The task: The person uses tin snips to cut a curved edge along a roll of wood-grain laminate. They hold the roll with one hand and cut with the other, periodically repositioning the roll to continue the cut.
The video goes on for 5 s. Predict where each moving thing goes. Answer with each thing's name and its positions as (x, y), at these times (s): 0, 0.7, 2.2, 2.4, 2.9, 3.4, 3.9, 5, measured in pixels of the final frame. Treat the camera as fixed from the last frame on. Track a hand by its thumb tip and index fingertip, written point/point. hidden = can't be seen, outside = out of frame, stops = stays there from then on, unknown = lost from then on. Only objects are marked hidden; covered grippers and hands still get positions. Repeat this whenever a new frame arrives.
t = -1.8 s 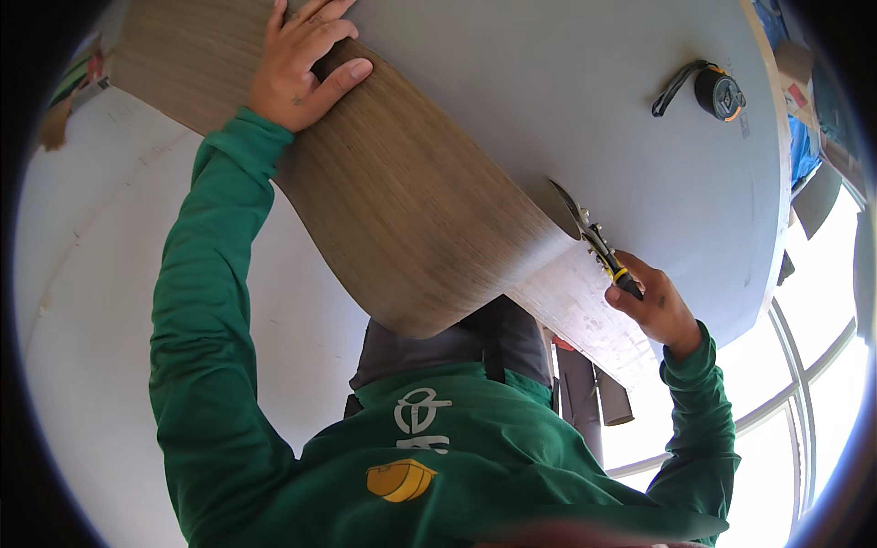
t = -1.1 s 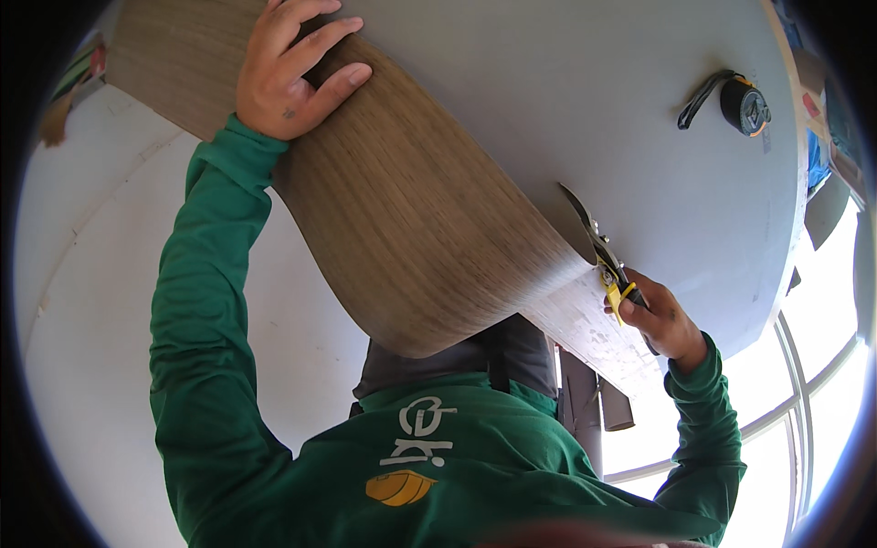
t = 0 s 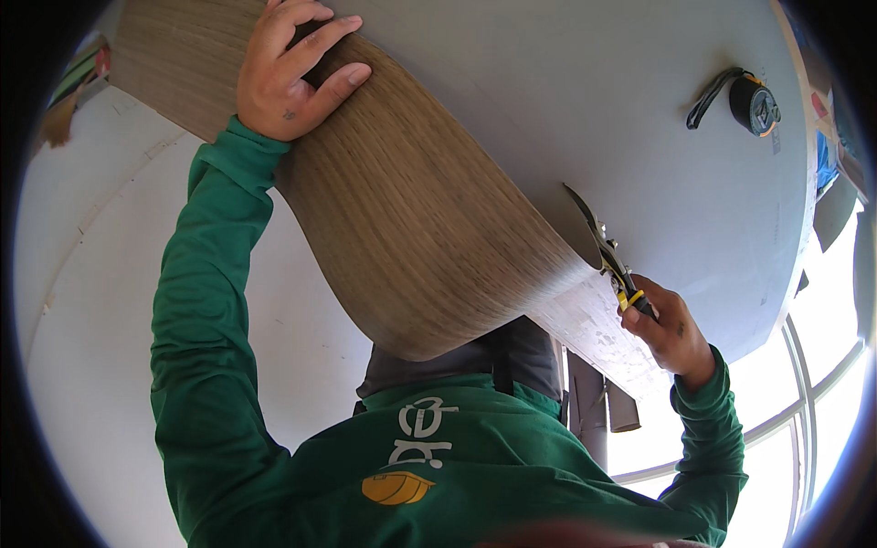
wood-grain laminate strip: (408, 216) (410, 225) (413, 239) (381, 259) (381, 276) (388, 267) (394, 276) (407, 282)
left hand: (358, 63)/(359, 18) (358, 77)/(345, 34) (355, 78)/(344, 35) (298, 61)/(295, 47) (286, 86)/(293, 62) (283, 90)/(299, 43) (282, 101)/(298, 51) (286, 129)/(298, 73)
right hand: (628, 310)/(624, 303) (624, 312)/(619, 278) (627, 309)/(623, 278) (621, 313)/(621, 278) (629, 315)/(623, 291) (628, 309)/(627, 285) (628, 307)/(626, 285) (627, 304)/(622, 278)

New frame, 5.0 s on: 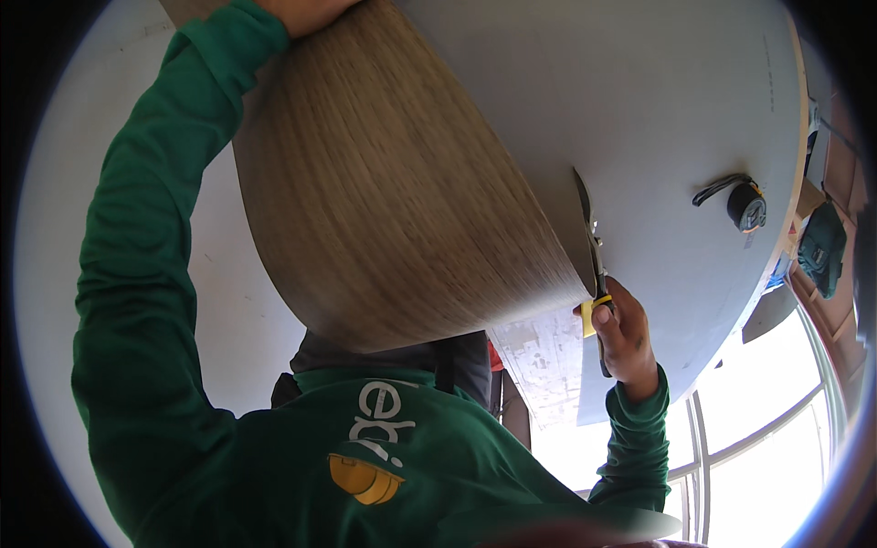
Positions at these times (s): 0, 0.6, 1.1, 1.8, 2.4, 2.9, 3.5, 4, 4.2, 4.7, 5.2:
yellow and black tin snips: (598, 270) (597, 268) (600, 262) (604, 264) (604, 256) (603, 251) (603, 245) (602, 241) (600, 241) (600, 236) (598, 233)
wood-grain laminate strip: (391, 199) (392, 198) (390, 205) (392, 226) (386, 221) (379, 221) (376, 224) (370, 225) (366, 223) (362, 227) (356, 226)
left hand: outside outside outside (381, 10)/outside (386, 7)/outside (385, 11)/outside stops
right hand: (597, 307)/(585, 289) (584, 309)/(582, 293) (592, 299)/(586, 285) (593, 302)/(593, 289) (598, 295)/(592, 285) (597, 288)/(588, 279) (599, 284)/(589, 273) (600, 279)/(592, 273) (598, 280)/(590, 274) (612, 272)/(593, 272) (617, 267)/(591, 267)

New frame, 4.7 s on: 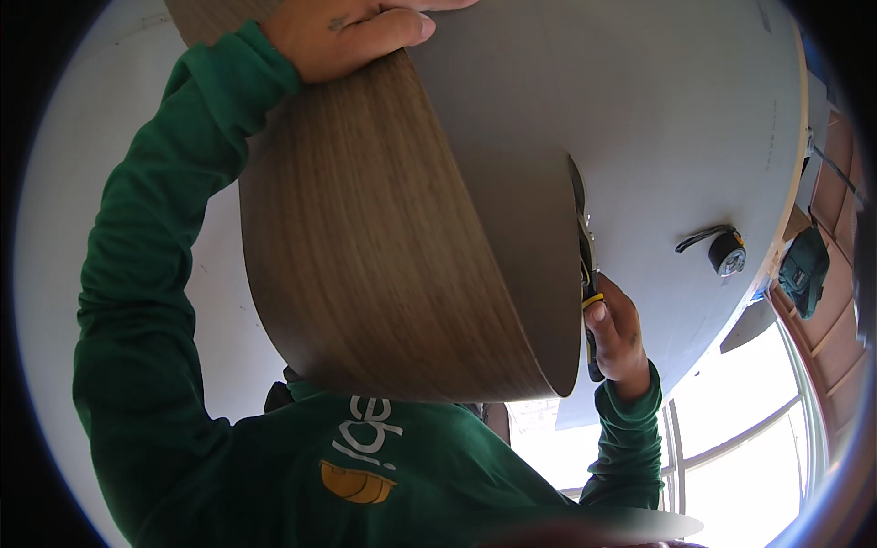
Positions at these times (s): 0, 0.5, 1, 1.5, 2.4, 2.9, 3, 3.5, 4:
yellow and black tin snips: (588, 267) (587, 264) (589, 259) (589, 256) (595, 250) (595, 243) (594, 242) (595, 233) (596, 224)
wood-grain laminate strip: (370, 242) (365, 243) (366, 244) (361, 246) (365, 250) (360, 246) (357, 244) (353, 240) (347, 238)
left hand: (418, 33)/outside (420, 28)/outside (425, 33)/outside (426, 37)/outside (438, 45)/outside (442, 47)/outside (441, 46)/outside (439, 44)/outside (418, 37)/outside
right hand: (597, 304)/(576, 296) (602, 301)/(575, 292) (602, 293)/(575, 285) (604, 290)/(575, 284) (608, 285)/(581, 277) (609, 275)/(579, 274) (611, 274)/(579, 274) unknown

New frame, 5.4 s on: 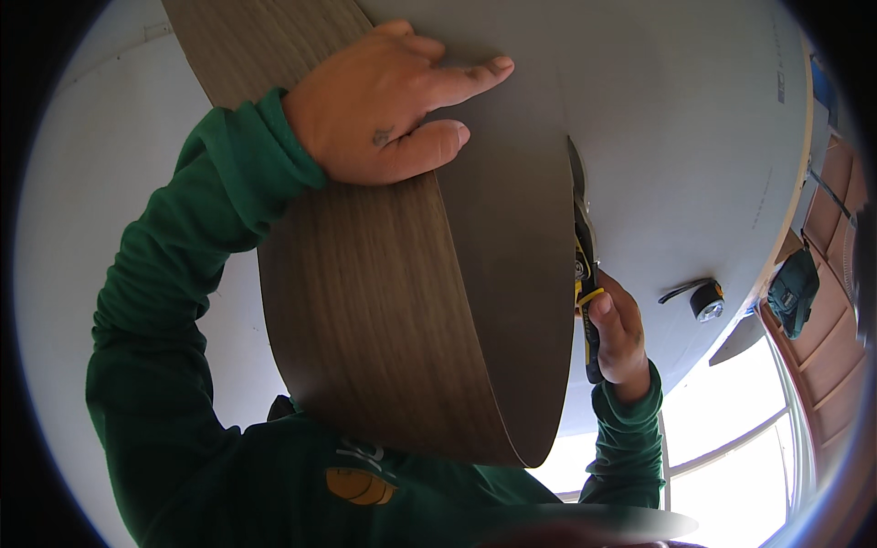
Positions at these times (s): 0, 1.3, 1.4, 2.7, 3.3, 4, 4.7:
yellow and black tin snips: (585, 262) (587, 250) (587, 249) (589, 237) (594, 228) (595, 220) (593, 212)
wood-grain laminate strip: (370, 299) (363, 297) (356, 293) (328, 238) (332, 238) (332, 238) (324, 236)
left hand: (447, 125)/(499, 63) (447, 129)/(494, 63) (441, 119)/(478, 66) outside stops
right hand: (607, 294)/(572, 290) (604, 284)/(575, 288) (606, 283)/(576, 289) (608, 270)/(573, 267) (611, 261)/(581, 263) (614, 253)/(579, 260) (615, 243)/(584, 254)

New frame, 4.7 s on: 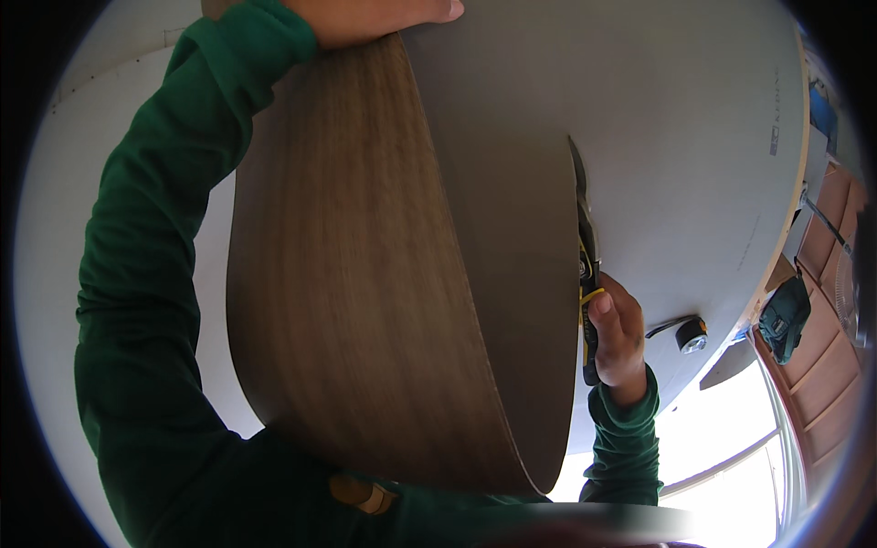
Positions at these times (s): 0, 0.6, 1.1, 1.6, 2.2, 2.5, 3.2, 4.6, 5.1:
yellow and black tin snips: (586, 260) (589, 251) (588, 248) (588, 240) (591, 231) (589, 226) (590, 220) (591, 209) (612, 299)
wood-grain laminate strip: (347, 274) (352, 267) (344, 264) (345, 267) (343, 266) (341, 265) (339, 265) (330, 255) (359, 157)
left hand: (454, 8)/(390, 1) (456, 10)/outside (452, 12)/(387, 3) (454, 15)/(390, 6) (461, 11)/(395, 3) (456, 10)/(388, 3) (460, 12)/(389, 7) (431, 12)/(414, 7) unknown
right hand: (604, 291)/(576, 296) (607, 281)/(578, 290) (607, 276)/(575, 286) (605, 268)/(572, 280) (611, 260)/(576, 272) (612, 255)/(574, 269) (611, 246)/(576, 266) (605, 240)/(575, 244) (602, 366)/(577, 320)

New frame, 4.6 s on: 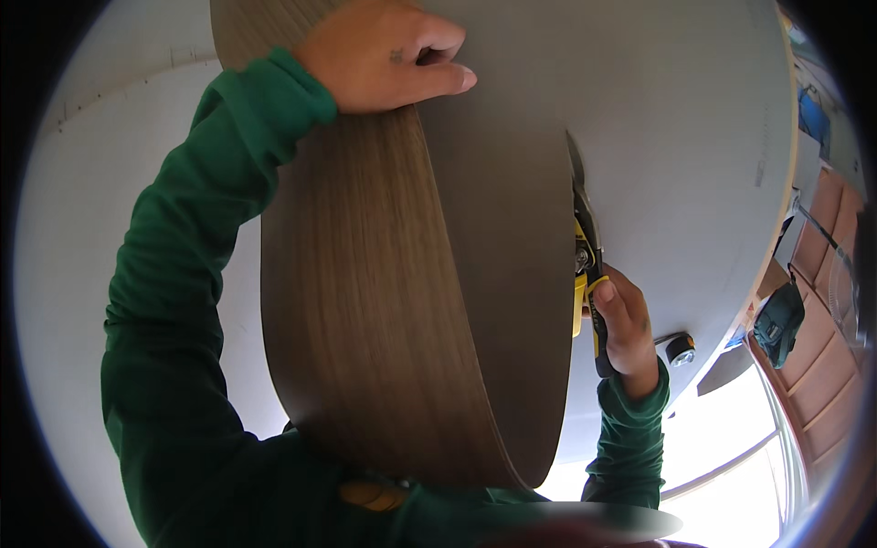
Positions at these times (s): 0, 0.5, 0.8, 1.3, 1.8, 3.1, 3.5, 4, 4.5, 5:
yellow and black tin snips: (588, 252) (604, 328) (594, 336) (584, 324) (570, 332) (549, 313) (548, 313) (557, 298) (571, 283) (574, 276)
wood-grain laminate strip: (363, 295) (382, 200) (360, 210) (258, 307) (367, 311) (289, 179) (255, 125) (266, 132) (269, 119) (328, 223)
left hand: (456, 76)/(439, 67) outside unknown
right hand: (598, 282)/(573, 280) (594, 385)/(574, 344) (586, 395)/(549, 318) (579, 361)/(540, 314) (550, 380)/(543, 325) (533, 375)/(551, 325) (529, 379)/(551, 317) (536, 368)/(552, 310) (555, 347)/(557, 315) (568, 320)/(562, 301)

